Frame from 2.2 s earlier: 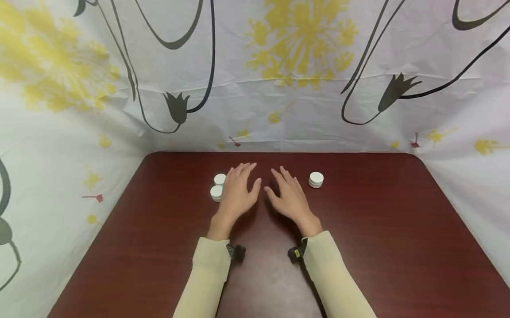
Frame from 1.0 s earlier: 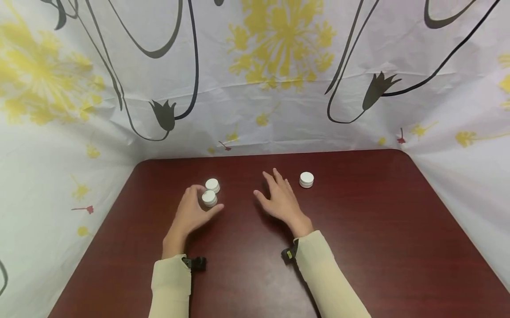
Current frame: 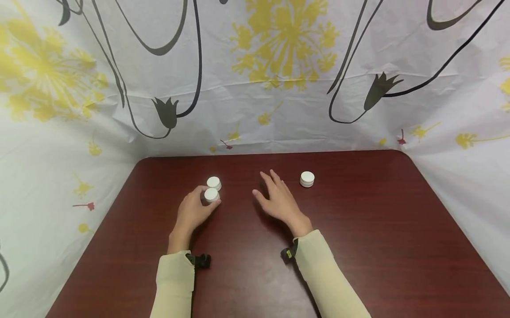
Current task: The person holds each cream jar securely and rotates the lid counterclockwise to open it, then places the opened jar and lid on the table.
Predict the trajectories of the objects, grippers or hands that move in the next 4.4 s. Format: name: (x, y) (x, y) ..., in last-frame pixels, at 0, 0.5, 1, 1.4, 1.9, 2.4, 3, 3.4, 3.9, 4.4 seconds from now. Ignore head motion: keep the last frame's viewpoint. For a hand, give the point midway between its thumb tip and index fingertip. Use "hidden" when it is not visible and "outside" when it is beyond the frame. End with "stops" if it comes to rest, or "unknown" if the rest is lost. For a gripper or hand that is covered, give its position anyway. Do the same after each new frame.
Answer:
small white cream jar: (212, 197) (231, 193) (253, 191) stops
white round jar lid: (211, 193) (231, 190) (256, 187) stops
left hand: (218, 196) (237, 193) (260, 190) stops

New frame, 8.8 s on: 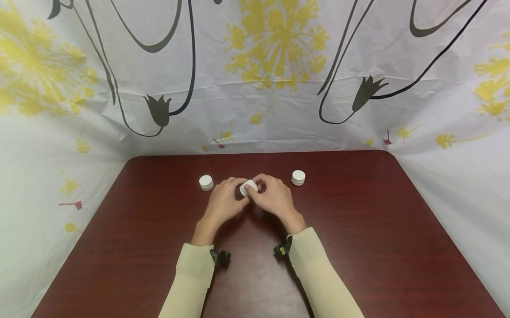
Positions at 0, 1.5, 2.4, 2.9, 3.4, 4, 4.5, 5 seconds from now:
white round jar lid: (251, 186) (251, 186) (256, 182) (259, 184) (258, 190) (257, 194) stops
right hand: (253, 186) (253, 186) (259, 182) (263, 185) (261, 190) (261, 196) stops

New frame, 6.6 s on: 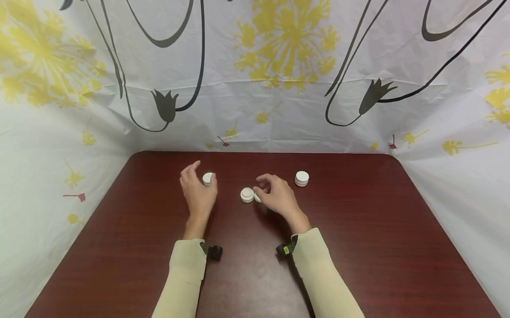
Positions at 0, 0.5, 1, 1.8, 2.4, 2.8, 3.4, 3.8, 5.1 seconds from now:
small white cream jar: (209, 182) (209, 182) (210, 181) (215, 182) (228, 180) (237, 184) (243, 187) (244, 184) (246, 183)
white round jar lid: (208, 178) (208, 178) (209, 177) (216, 177) (230, 176) (240, 179) (246, 182) stops
left hand: (211, 168) (206, 172) (210, 176) (222, 178) (237, 177) (247, 182) (252, 185) stops
right hand: (260, 185) (259, 185) (259, 182) (257, 180) (252, 178) (249, 179) (249, 183) (253, 180) (255, 176)

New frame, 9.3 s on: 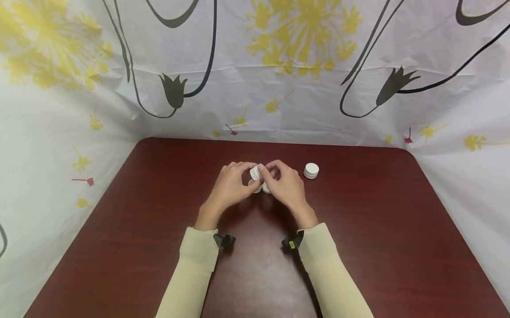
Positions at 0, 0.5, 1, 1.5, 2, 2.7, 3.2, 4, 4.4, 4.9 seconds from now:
white round jar lid: (259, 170) (259, 171) (261, 172) (262, 171) (261, 172) (264, 172) (264, 171) (267, 169) (268, 166) (271, 166)

